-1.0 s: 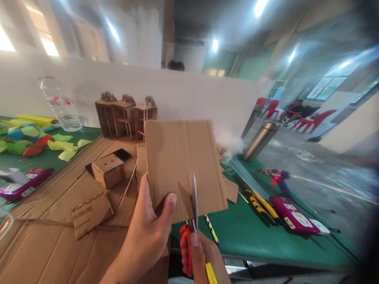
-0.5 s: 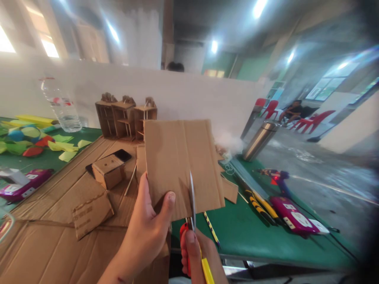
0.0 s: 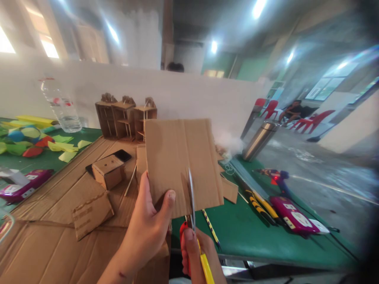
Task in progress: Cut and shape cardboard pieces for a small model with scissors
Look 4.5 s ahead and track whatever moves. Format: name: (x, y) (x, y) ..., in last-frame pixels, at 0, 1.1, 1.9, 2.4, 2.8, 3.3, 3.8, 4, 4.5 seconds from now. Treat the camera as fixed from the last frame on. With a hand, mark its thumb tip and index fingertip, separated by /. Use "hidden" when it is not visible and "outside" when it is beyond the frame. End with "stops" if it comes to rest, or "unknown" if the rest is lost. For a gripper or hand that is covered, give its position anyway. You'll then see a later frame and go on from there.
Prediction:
square brown cardboard piece: (182, 168) (180, 166) (180, 169) (182, 163) (185, 162) (186, 162) (185, 161) stops
scissors with red and yellow handles: (194, 224) (191, 221) (188, 225) (193, 221) (194, 218) (193, 219) (192, 218) (191, 216) (190, 214)
left hand: (172, 188)/(160, 166) (171, 186)/(161, 167) (170, 188)/(163, 169) (170, 186)/(161, 164) (167, 172)/(165, 164) (167, 151)/(163, 145) (167, 152)/(163, 146) (167, 151)/(162, 146) (164, 150)/(159, 148)
right hand: (182, 225)/(180, 250) (178, 223)/(177, 247) (184, 231)/(172, 252) (186, 230)/(175, 236) (184, 222)/(180, 239) (184, 223)/(180, 239) (181, 218)/(182, 239) (179, 217)/(181, 237) (180, 219)/(178, 240)

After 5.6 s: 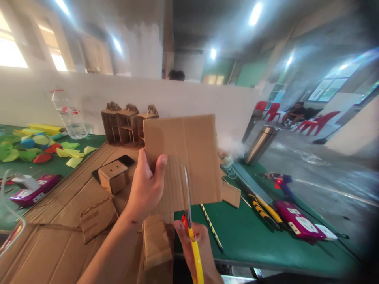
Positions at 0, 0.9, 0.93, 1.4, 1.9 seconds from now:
square brown cardboard piece: (182, 164) (126, 117) (130, 122) (203, 172) (225, 224)
scissors with red and yellow handles: (189, 217) (211, 211) (216, 208) (301, 193) (281, 155)
left hand: (165, 155)/(161, 152) (115, 141)/(105, 128) (123, 146)/(109, 132) (143, 182)/(148, 173) (200, 218)/(206, 209)
right hand: (171, 220)/(191, 240) (198, 220)/(180, 224) (202, 218)/(182, 219) (247, 197)/(251, 202) (248, 171)/(247, 176)

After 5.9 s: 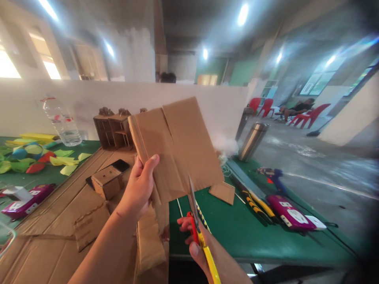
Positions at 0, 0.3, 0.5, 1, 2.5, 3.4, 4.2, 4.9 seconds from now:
square brown cardboard piece: (176, 151) (177, 151) (178, 151) (174, 151) (173, 150) (175, 148) (182, 162) (182, 161)
left hand: (157, 154)/(157, 150) (159, 154)/(159, 148) (160, 155)/(159, 148) (158, 155)/(157, 149) (156, 153)/(156, 148) (167, 157)/(161, 147) (173, 170)/(168, 160) (174, 169)/(169, 157)

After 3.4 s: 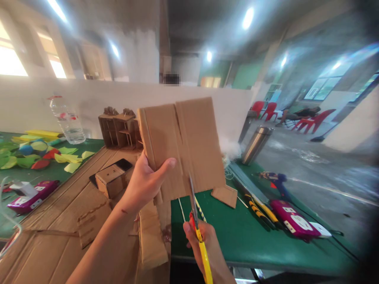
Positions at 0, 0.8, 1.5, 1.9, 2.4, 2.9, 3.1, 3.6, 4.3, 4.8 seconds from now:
square brown cardboard piece: (182, 149) (188, 163) (188, 162) (187, 160) (192, 160) (194, 160) (191, 160) (190, 158) stops
left hand: (174, 158)/(168, 148) (179, 171)/(173, 161) (180, 169)/(174, 157) (180, 168)/(175, 155) (183, 168)/(174, 147) (182, 169)/(172, 146) (181, 169)/(171, 145) (179, 167)/(172, 147) (176, 159)/(145, 128) (177, 158)/(146, 128)
right hand: (182, 221)/(190, 237) (188, 223)/(188, 232) (188, 221)/(190, 234) (186, 217)/(191, 233) (189, 220)/(189, 233) (190, 220)/(188, 233) (187, 217)/(189, 235) (185, 214)/(192, 232) stops

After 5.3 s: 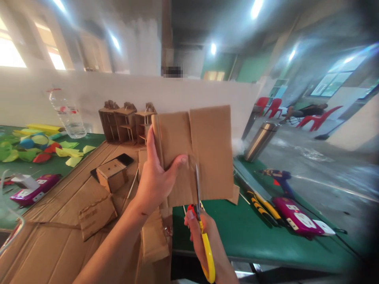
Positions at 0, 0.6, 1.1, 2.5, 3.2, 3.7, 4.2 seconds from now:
square brown cardboard piece: (194, 156) (200, 158) (195, 156) (199, 163) stops
scissors with red and yellow handles: (198, 205) (201, 208) (198, 203) (200, 205) (202, 205) (204, 206) (206, 206)
left hand: (182, 156)/(152, 125) (187, 159)/(156, 126) (184, 156)/(154, 126) (189, 157)/(149, 114) (210, 137)/(193, 133) (206, 136)/(186, 135) (209, 136)/(186, 135)
right hand: (187, 211)/(187, 227) (186, 208)/(187, 223) (185, 204)/(190, 222) (186, 207)/(192, 223) (189, 213)/(195, 234) (194, 213)/(192, 228) (192, 213)/(202, 231)

